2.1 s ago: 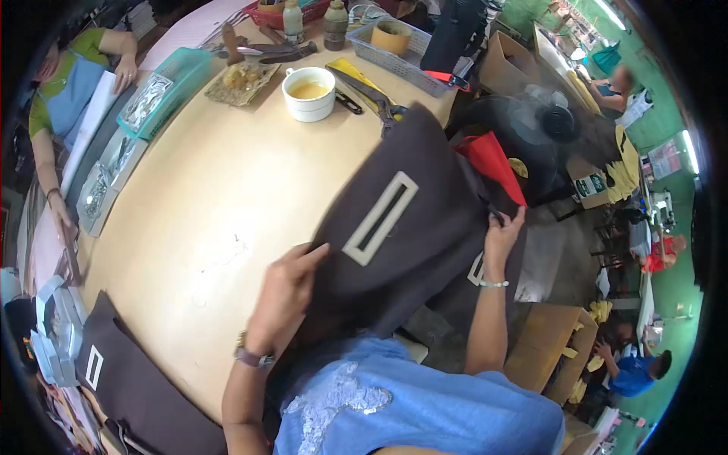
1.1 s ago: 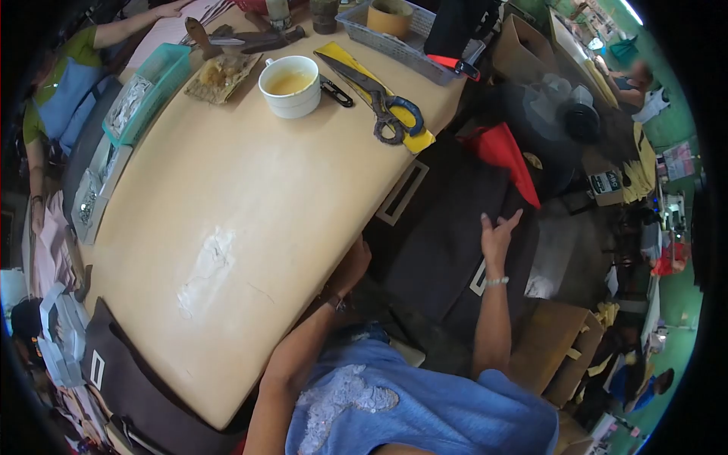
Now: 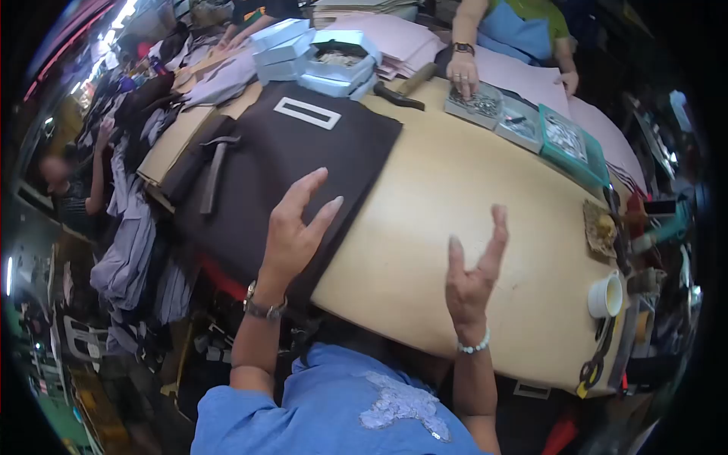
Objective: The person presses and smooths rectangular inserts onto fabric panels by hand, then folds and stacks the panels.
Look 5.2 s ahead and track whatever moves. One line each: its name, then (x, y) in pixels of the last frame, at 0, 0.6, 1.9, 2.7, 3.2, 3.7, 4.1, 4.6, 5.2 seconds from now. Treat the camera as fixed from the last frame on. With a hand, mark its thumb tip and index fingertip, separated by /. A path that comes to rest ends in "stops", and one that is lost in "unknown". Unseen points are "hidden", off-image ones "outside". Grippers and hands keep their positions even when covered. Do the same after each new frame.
dark brown fabric panel with white rectangular insert: (284, 176) (282, 187) (422, 285) (459, 309) (452, 310) stops
left hand: (341, 207)/(324, 170) (322, 187)/(327, 169) (413, 224)/(426, 186) (429, 278)/(443, 238) (430, 279)/(446, 225) stops
right hand: (458, 240)/(501, 208) (348, 167)/(393, 152) (535, 318)/(573, 295) (594, 288)/(608, 296) (601, 322)/(597, 311) (518, 309)/(518, 277) (515, 308)/(525, 286) (517, 306)/(522, 272) (462, 283)/(468, 247)

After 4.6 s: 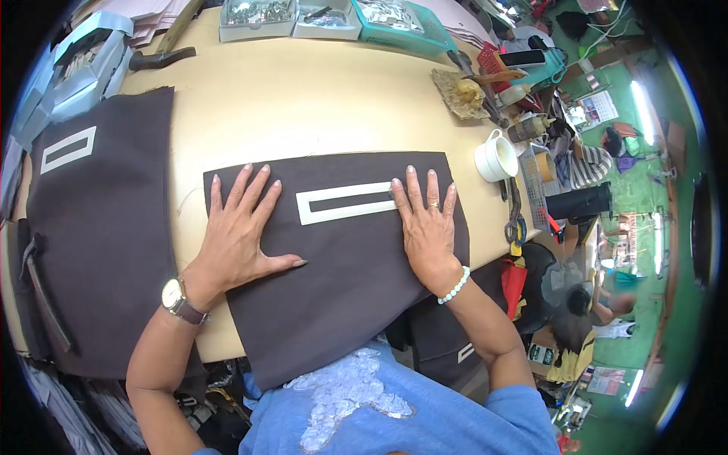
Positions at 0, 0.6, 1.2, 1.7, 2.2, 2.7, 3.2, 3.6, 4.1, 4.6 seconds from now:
dark brown fabric panel with white rectangular insert: (339, 259) (339, 259) (339, 259) (339, 259) (347, 246) outside (352, 99) (350, 193) (342, 160) (339, 151)
right hand: (409, 218)/(397, 180) (333, 233)/(317, 189) (338, 227)/(296, 204) (475, 251)/(496, 229) (489, 225)/(502, 203) outside (500, 156)/(516, 125) (475, 204)/(488, 181) (449, 114)/(463, 83) (439, 99)/(453, 71)

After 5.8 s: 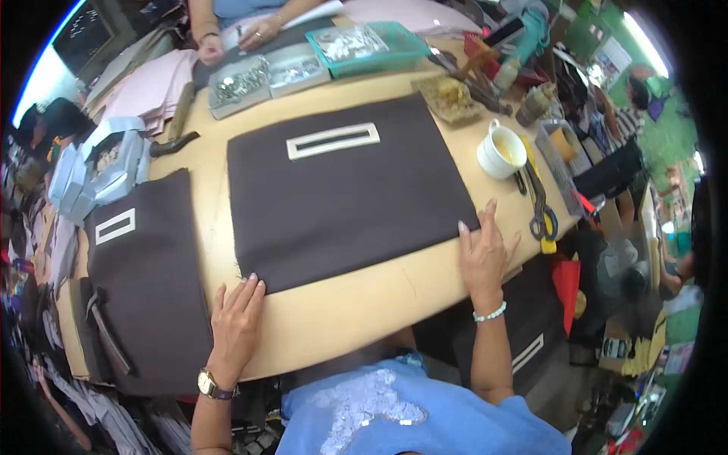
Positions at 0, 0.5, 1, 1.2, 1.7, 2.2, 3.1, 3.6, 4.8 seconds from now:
dark brown fabric panel with white rectangular insert: (347, 196) (359, 207) (384, 211) (387, 220) (504, 313) (536, 347) (524, 339) (485, 360) (485, 360)
dark brown fabric panel with white rectangular insert: (148, 284) (148, 284) (148, 284) (148, 284) (148, 284) (148, 284) (148, 284) (148, 284) (134, 318)
left hand: (260, 307)/(260, 282) (272, 306)/(274, 284) (273, 157)/(260, 154) (259, 170)/(249, 170) (403, 285)/(427, 275) (488, 331)/(504, 314) (474, 337)/(480, 325) (451, 398)/(473, 355) (160, 297)/(149, 279)
right hand: (464, 228)/(496, 201) (486, 220)/(514, 197) (492, 218)/(529, 209) (474, 223)/(532, 226) (545, 327)/(570, 332) (578, 346)/(595, 350) (544, 359)/(560, 367) (522, 256)/(559, 245) (166, 265)/(181, 213)

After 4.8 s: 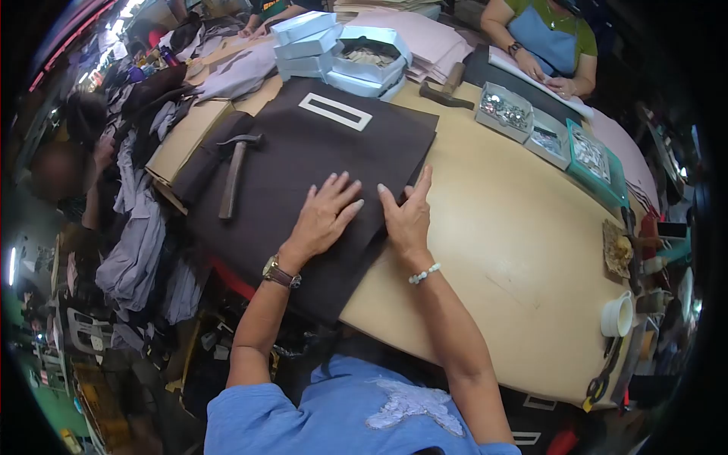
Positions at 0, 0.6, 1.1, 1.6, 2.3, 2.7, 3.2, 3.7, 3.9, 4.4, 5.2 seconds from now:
dark brown fabric panel with white rectangular insert: (307, 193) (322, 197) (438, 275) (499, 316) (489, 313) stops
claw hammer with dark handle: (233, 173) (229, 157) (235, 178) stops
left hand: (351, 203)/(349, 180) (235, 170)/(228, 147) (398, 164)/(397, 128) (472, 297)/(488, 245) (465, 300)/(488, 246) (465, 299)/(488, 247) (464, 298)/(487, 248) (465, 299)/(486, 248) (465, 298)/(489, 243) (457, 258)/(487, 224) (450, 250)/(486, 217)
right hand: (386, 188)/(430, 166) (428, 178)/(462, 155) (537, 320)/(568, 299) (614, 332)/(637, 321) (626, 339)/(625, 333) (589, 333)/(589, 311) (547, 319)/(558, 293) (547, 317)/(559, 287) (544, 316)/(555, 285) unknown

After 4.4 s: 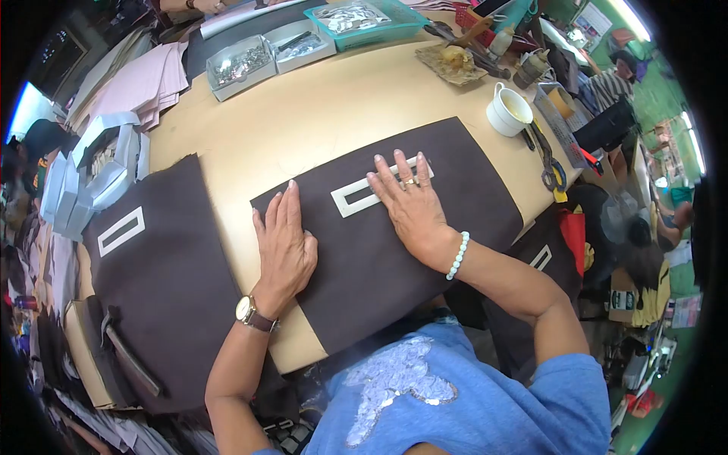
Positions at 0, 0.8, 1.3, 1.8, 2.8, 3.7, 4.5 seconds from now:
dark brown fabric panel with white rectangular insert: (384, 233) (384, 233) (399, 236) (383, 208) (372, 186) (362, 160) (379, 138)
left hand: (302, 236)/(290, 184) (288, 238)/(284, 179) (333, 340)/(302, 330) (221, 148)/(212, 133) (306, 301)/(295, 273) (242, 158)/(235, 144) (377, 251)/(355, 201)

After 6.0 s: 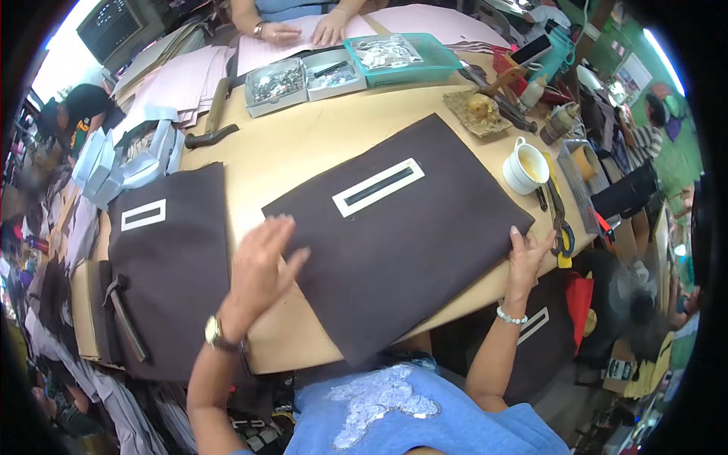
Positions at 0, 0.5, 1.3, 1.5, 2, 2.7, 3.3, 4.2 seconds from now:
dark brown fabric panel with white rectangular insert: (398, 233) (402, 236) (504, 308) (532, 328) (548, 374) (543, 382) (531, 387) (531, 387)
dark brown fabric panel with white rectangular insert: (171, 271) (171, 271) (171, 271) (171, 271) (171, 271) (171, 271) (171, 271) (159, 295)
left hand: (304, 255)/(291, 222) (303, 211)/(291, 201) (400, 279)/(424, 260) (464, 314)/(486, 296) (504, 368)/(515, 354) (493, 384)/(502, 376) (483, 382)/(493, 364) (187, 281)/(186, 258)
right hand: (515, 229)/(549, 228) (492, 235)/(539, 231) (546, 310)/(568, 307) (552, 345)/(567, 345) (572, 386)/(570, 391) (549, 407)/(561, 407) (566, 339)/(585, 337) (277, 274)/(273, 233)

